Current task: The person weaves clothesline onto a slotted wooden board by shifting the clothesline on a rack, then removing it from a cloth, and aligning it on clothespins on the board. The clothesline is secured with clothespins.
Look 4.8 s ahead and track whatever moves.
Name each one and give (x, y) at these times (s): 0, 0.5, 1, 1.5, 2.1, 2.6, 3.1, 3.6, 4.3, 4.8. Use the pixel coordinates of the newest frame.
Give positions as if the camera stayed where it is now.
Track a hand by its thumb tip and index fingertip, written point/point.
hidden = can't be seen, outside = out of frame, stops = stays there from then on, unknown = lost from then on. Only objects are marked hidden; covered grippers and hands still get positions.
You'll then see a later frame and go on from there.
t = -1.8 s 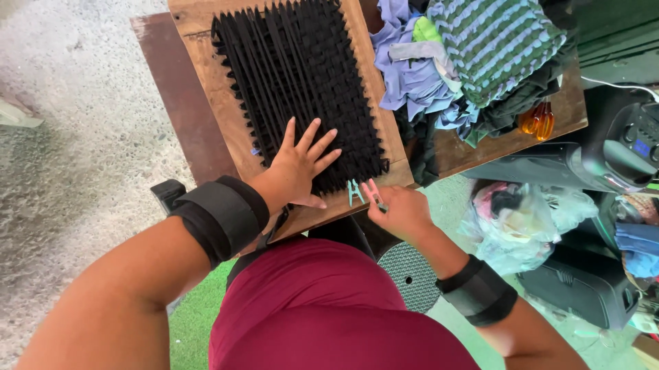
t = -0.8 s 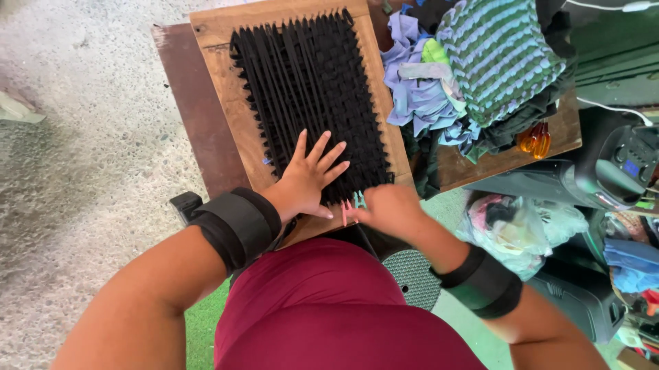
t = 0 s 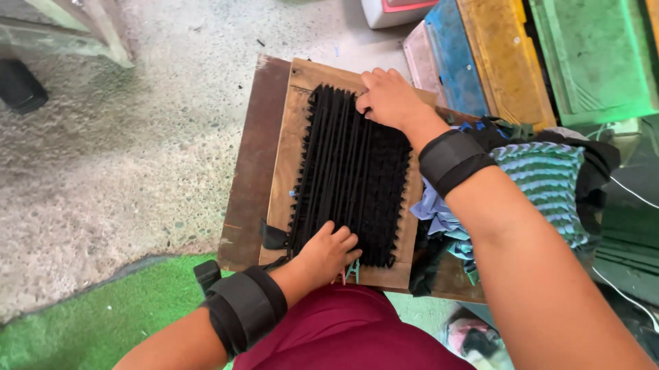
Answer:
black fabric strip: (359, 180) (362, 173) (373, 172) (344, 254) (341, 248) (340, 249) (340, 248) (341, 248) (366, 211) (378, 179)
left hand: (340, 267)/(361, 249) (354, 274)/(358, 257) (345, 255)/(343, 235) (353, 261)/(359, 246) (324, 266)/(317, 258) (325, 258)/(320, 256) (333, 264)/(324, 253) (335, 262)/(322, 257) (328, 266)/(342, 248) (332, 270)/(341, 252)
right hand: (367, 117)/(364, 116) (374, 100)/(373, 96) (392, 97)/(393, 92) (351, 258)/(350, 253) (347, 241)/(345, 237) (343, 234)/(346, 234) (349, 235)/(345, 231) (349, 234)/(351, 233) (369, 182)/(367, 172) (408, 118)/(406, 115)

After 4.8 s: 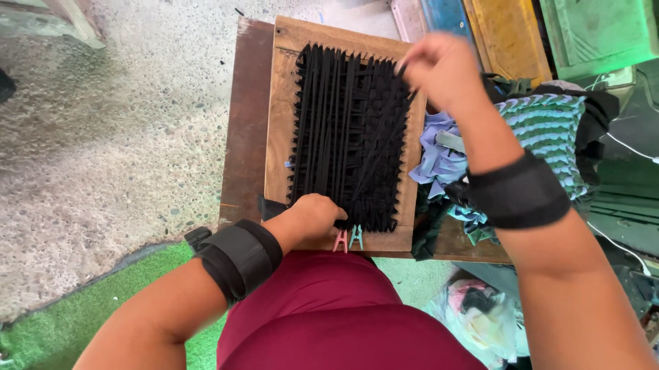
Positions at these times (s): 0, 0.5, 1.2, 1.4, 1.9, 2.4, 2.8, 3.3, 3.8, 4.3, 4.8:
black fabric strip: (379, 139) (359, 231) (347, 209) (346, 210) (347, 207) (350, 189) (369, 147) (362, 190) (344, 201) (343, 196) (350, 187)
left hand: (338, 236)/(344, 217) (332, 222)/(343, 189) (326, 217)/(342, 200) (327, 218)/(341, 202) (330, 215)/(337, 206) (328, 230)/(345, 199) (330, 229)/(346, 201) (335, 213)/(343, 179) (328, 207)/(336, 188) (321, 212)/(336, 189) (329, 215)/(339, 193)
right hand: (408, 69)/(407, 65) (386, 262)/(377, 256) (351, 198)/(347, 193) (350, 198)/(346, 186) (351, 191)/(351, 185) (352, 170)/(355, 172) (377, 102)/(378, 101) (382, 186)/(384, 175) (352, 188)/(349, 184) (346, 181)/(348, 173) (357, 175)/(353, 168)

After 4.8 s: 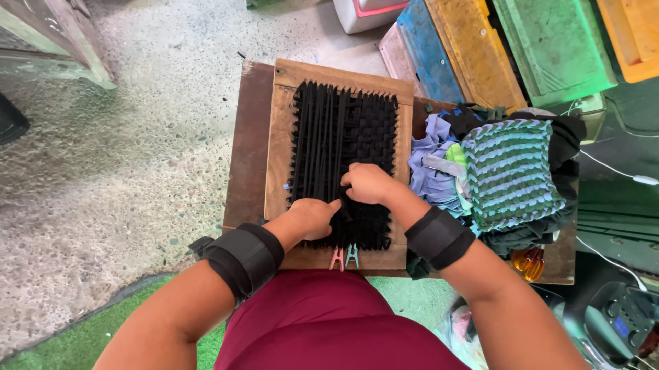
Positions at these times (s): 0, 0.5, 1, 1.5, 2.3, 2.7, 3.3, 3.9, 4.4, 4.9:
black fabric strip: (345, 203) (366, 146) (358, 203) (345, 194) (345, 194) (347, 186) (355, 170) (363, 133) (356, 197) (348, 175)
left hand: (325, 228)/(334, 208) (330, 230)/(343, 202) (333, 204)/(345, 176) (331, 205)/(342, 187) (328, 206)/(338, 191) (329, 206)/(343, 182) (333, 207)/(346, 184) (335, 208)/(348, 184) (336, 190)/(347, 167) (327, 190)/(340, 175)
right hand: (351, 192)/(347, 185) (385, 97)/(382, 96) (370, 216)/(369, 211) (355, 190)/(350, 182) (347, 179)/(349, 176) (352, 171)/(354, 170) (361, 160)/(363, 156) (384, 85)/(387, 81) (371, 216)/(365, 210) (354, 167)/(350, 163)

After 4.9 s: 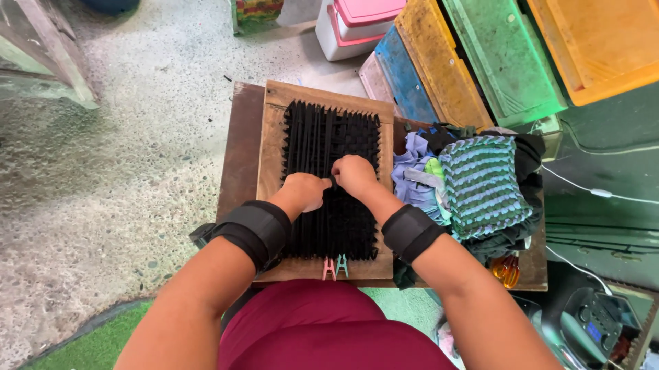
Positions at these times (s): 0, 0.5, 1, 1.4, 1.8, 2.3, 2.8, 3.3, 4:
black fabric strip: (335, 185) (333, 184) (335, 172) (348, 141) (342, 171) (331, 169) stops
left hand: (315, 199)/(327, 185) (313, 199)/(328, 186) (316, 203)/(328, 184) (321, 208)/(331, 188) (318, 181)/(323, 174) (311, 184)/(323, 176) (310, 190)/(326, 176) (314, 193)/(327, 176) (313, 195)/(327, 176)
right hand: (339, 178)/(336, 174) (334, 175)/(334, 172) (341, 163)/(339, 160) (361, 106)/(361, 105) (354, 172)/(350, 169) (333, 169)/(334, 159) (335, 166)/(335, 163) (335, 166)/(334, 160) (329, 167)/(334, 163)

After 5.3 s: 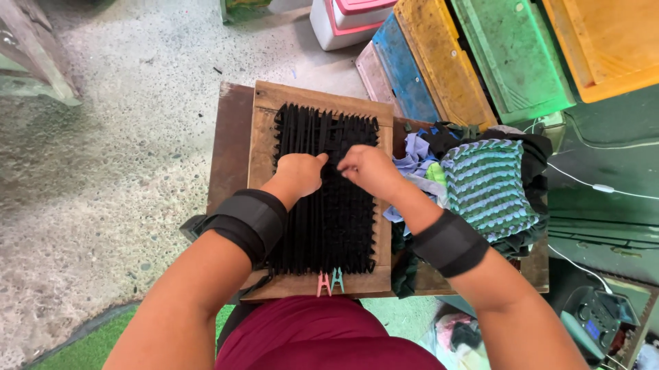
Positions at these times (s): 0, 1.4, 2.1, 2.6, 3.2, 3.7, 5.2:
black fabric strip: (334, 171) (332, 157) (329, 151) (328, 151) (328, 153) (328, 151) (343, 141)
left hand: (314, 177)/(322, 161) (312, 181)/(321, 164) (322, 159)/(323, 154) (325, 144)/(319, 155) (326, 146)/(322, 153) (323, 144)/(318, 151) (313, 147)/(333, 146)
right hand: (343, 177)/(341, 172) (329, 154)/(328, 150) (330, 152)/(332, 147) (330, 152)/(334, 151) (333, 156)/(335, 152) (334, 153)/(336, 151) (351, 140)/(355, 140)

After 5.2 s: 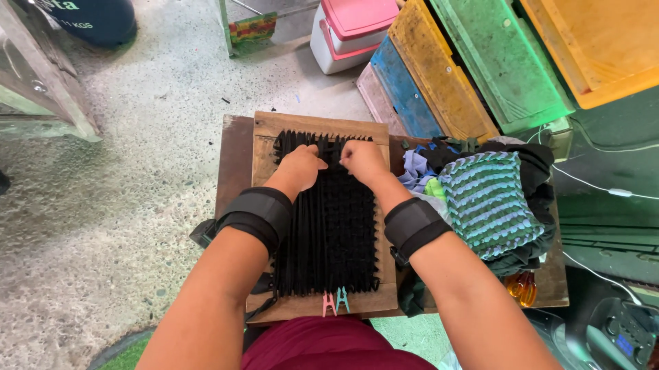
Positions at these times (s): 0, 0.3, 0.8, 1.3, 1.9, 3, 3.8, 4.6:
black fabric strip: (336, 162) (328, 152) (327, 152) (327, 151) (325, 157) (329, 134) (316, 138) (324, 200)
left hand: (306, 170)/(327, 167) (312, 169)/(326, 167) (324, 166)/(326, 167) (320, 153)/(324, 149) (322, 156)/(320, 153) (326, 125)/(327, 122) (321, 112)/(319, 111) (316, 158)/(303, 118)
right hand: (344, 161)/(347, 160) (338, 156)/(340, 157) (331, 158)/(331, 150) (325, 157)/(330, 153) (325, 159)/(329, 155) (344, 155)/(353, 123) (348, 159)/(353, 123) (325, 151)/(352, 120)

